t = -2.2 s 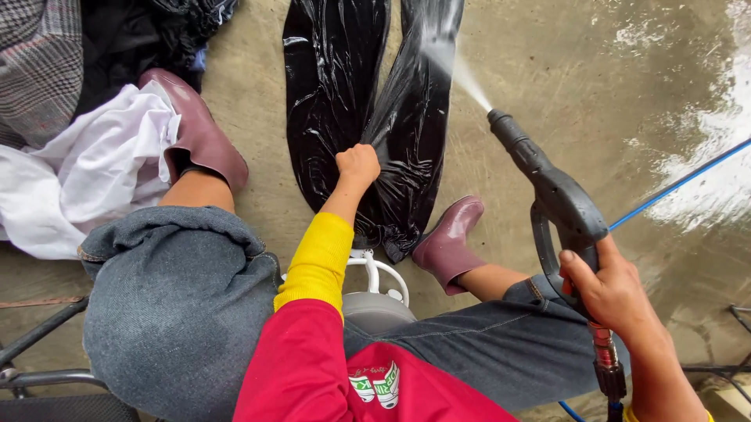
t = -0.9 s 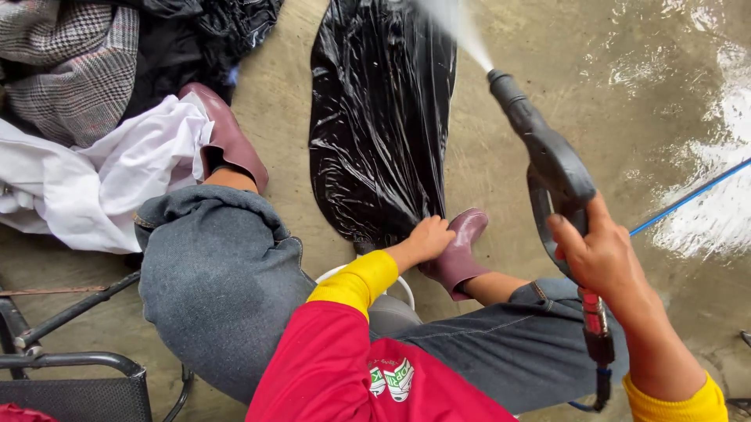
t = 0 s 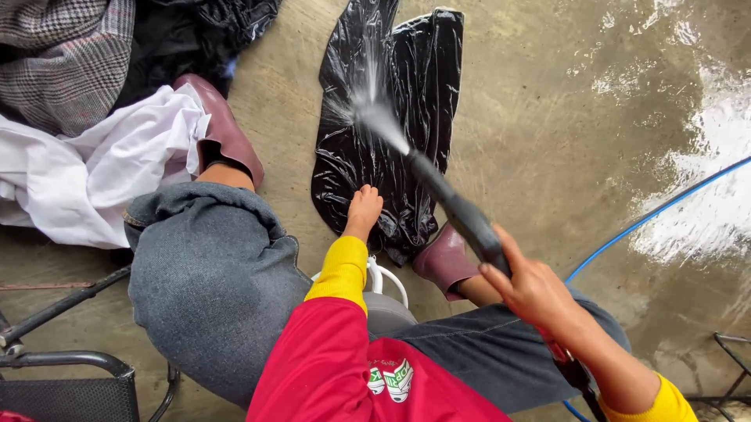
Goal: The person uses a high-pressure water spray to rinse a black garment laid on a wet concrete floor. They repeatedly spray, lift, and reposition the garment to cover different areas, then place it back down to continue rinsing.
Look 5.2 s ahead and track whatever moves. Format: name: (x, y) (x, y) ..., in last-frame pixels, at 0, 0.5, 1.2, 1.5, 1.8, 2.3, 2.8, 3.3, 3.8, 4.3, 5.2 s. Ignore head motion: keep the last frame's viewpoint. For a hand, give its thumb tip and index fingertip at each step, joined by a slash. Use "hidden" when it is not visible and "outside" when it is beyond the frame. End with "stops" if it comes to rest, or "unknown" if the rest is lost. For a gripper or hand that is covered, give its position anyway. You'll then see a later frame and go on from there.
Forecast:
black pressure washer spray gun: (472, 227) (480, 249) (506, 226) (513, 225) (550, 222) (484, 260) (472, 246) (527, 226) (555, 215) (560, 211) (598, 180)
black trousers: (387, 131) (400, 124) (398, 131) (398, 131) (413, 129) (412, 129) (408, 124) (407, 131) (408, 116) (387, 131) (502, 99)
left hand: (380, 201)/(377, 203) (421, 246)/(423, 244) (365, 169)/(345, 161) (371, 144)/(370, 149) (411, 117)/(398, 93) (377, 207)/(380, 198) (397, 232)/(396, 235) (389, 206)/(388, 205) (433, 175)/(390, 156) (342, 162)/(340, 138) (468, 98)/outside
right hand: (485, 269)/(494, 230) (492, 292)/(503, 245) (506, 274)/(522, 229) (520, 271)/(533, 232) (549, 276)/(557, 262) (499, 305)/(506, 263) (481, 289)/(489, 248) (526, 272)/(537, 241) (545, 266)/(542, 256) (546, 266)/(562, 220) (572, 224)/(626, 167)

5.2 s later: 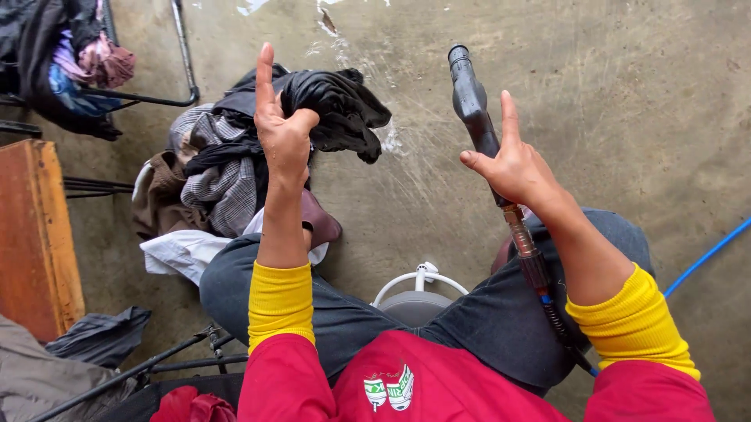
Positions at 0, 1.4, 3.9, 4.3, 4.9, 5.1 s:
black pressure washer spray gun: (474, 115) (507, 124) (504, 188) (524, 198) (521, 187) (512, 178)
left hand: (311, 118)/(270, 50) (14, 85)/(3, 72) unknown
right hand: (466, 156)/(507, 92) (501, 157)/(533, 111) (498, 221)/(513, 172) (514, 228)/(535, 185) (518, 220)/(533, 179) (511, 213)/(527, 174)

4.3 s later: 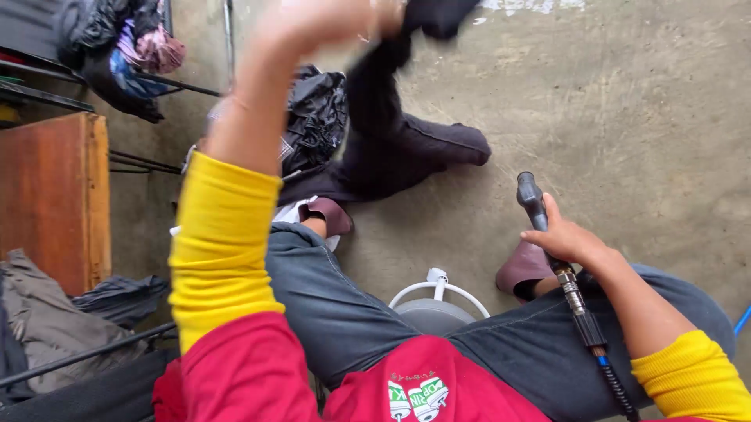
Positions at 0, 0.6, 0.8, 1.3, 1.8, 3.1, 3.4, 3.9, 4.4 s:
black pressure washer spray gun: (533, 205) (531, 194) (522, 186) (506, 181) (519, 193) (565, 184) (503, 266) (483, 257) (466, 271)
black long-sleeved shirt: hidden (413, 145) (419, 149) (411, 161) (386, 110) (452, 92) (452, 99) (445, 108) (450, 117)
right hand: (519, 233)/(545, 194) (524, 225)/(544, 188) (517, 218)/(538, 183) (500, 212)/(522, 177) (513, 228)/(532, 185) (556, 228)/(562, 229) (510, 302)/(522, 273) (484, 298)/(502, 262) (472, 305)/(482, 269)

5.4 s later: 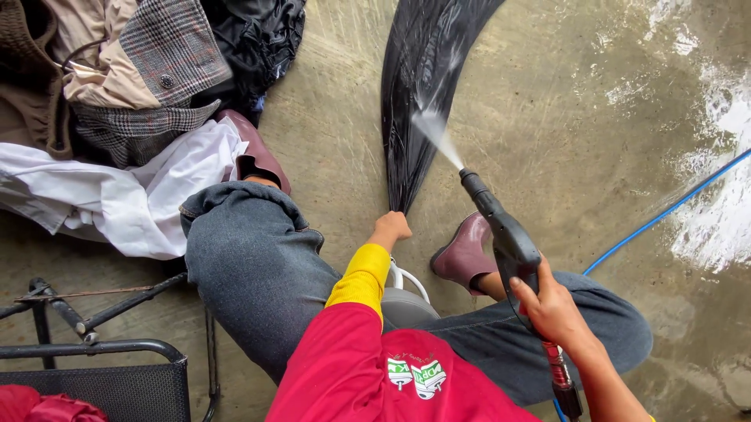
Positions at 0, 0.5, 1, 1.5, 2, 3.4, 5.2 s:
black pressure washer spray gun: (514, 244) (512, 256) (492, 245) (487, 235) (522, 237) (520, 200) (469, 235)
black long-sleeved shirt: (422, 82) (426, 94) (422, 104) (419, 108) (420, 106) (424, 103) (437, 151)
left hand: (406, 232)/(401, 228) (410, 264)/(401, 259) (395, 258)/(392, 255) (395, 257)/(392, 255) (395, 255)/(393, 251) (420, 265)/(409, 266) (418, 8)/(413, 28)
right hand: (514, 283)/(523, 258) (513, 289)/(523, 264) (494, 270)/(507, 239) (485, 265)/(499, 236) (516, 269)/(526, 262) (509, 233)/(524, 227) (490, 184)/(496, 164)

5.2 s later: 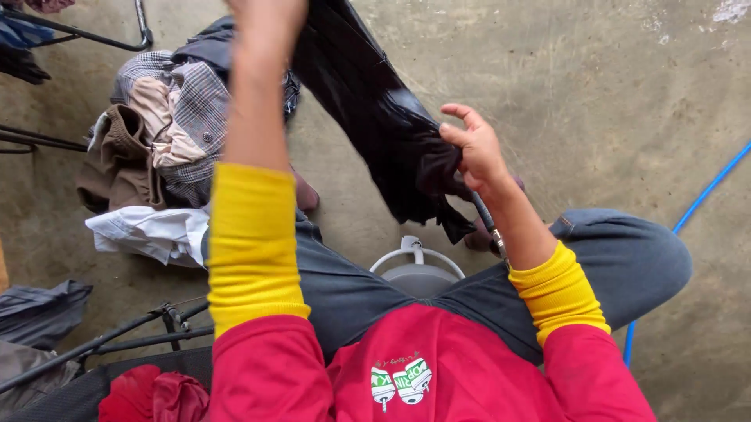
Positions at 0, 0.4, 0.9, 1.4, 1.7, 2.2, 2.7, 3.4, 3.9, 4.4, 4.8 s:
black pressure washer spray gun: (481, 209) (481, 209) (481, 209) (481, 209) (481, 209) (481, 209) (481, 209) (481, 209) (481, 209) (481, 209) (487, 194)
black long-sleeved shirt: (381, 117) (408, 139) (372, 130) (370, 134) (383, 113) (377, 110) (395, 110) (525, 177) (465, 47) outside (394, 100)
left hand: (323, 12)/(326, 28) (357, 81)/(354, 80) (371, 160)/(367, 158) (336, 180)/(333, 179) (315, 181)/(313, 180) (358, 154)/(358, 146) (239, 149)/(237, 143) (405, 264)/(409, 262) outside outside (323, 196)/(325, 200)
right hand: (439, 133)/(441, 113) (428, 111)/(432, 82) (411, 199)/(424, 180) (434, 156)/(439, 158) (562, 65)/(555, 75) (400, 136)/(410, 142) (513, 43)/(518, 42) (723, 118)/(735, 114) outside unknown

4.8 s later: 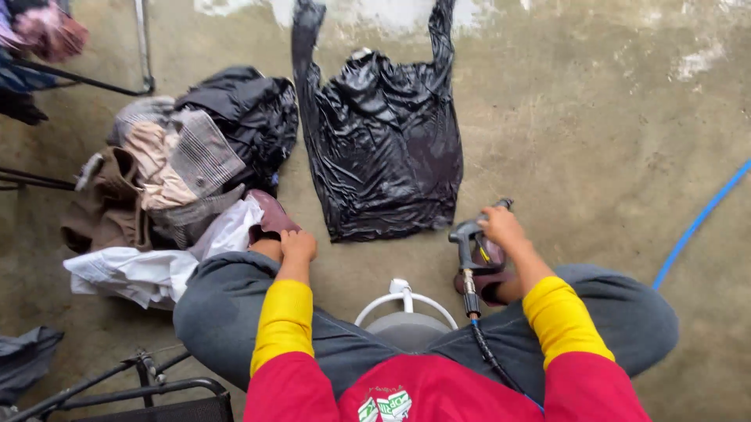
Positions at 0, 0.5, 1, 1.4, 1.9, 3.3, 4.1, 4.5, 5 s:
black pressure washer spray gun: (473, 238) (476, 223) (484, 226) (455, 232) (444, 261) (508, 234) (484, 215) (452, 196) (500, 211)
left hand: (310, 238)/(312, 242) (389, 218)/(392, 211) (433, 240)/(438, 236) (441, 266)/(437, 242) (433, 272)/(433, 247) (429, 267)/(429, 255) (437, 273)/(434, 262) (435, 269)/(434, 260) (368, 162)/(359, 147)
right hand: (479, 222)/(479, 213) (467, 251)/(484, 218) (505, 281)/(507, 232) (487, 280)/(483, 241) (476, 299)/(471, 264) (522, 281)/(535, 250) (501, 256)/(510, 227) (474, 235)/(483, 201) (516, 256)/(520, 247)

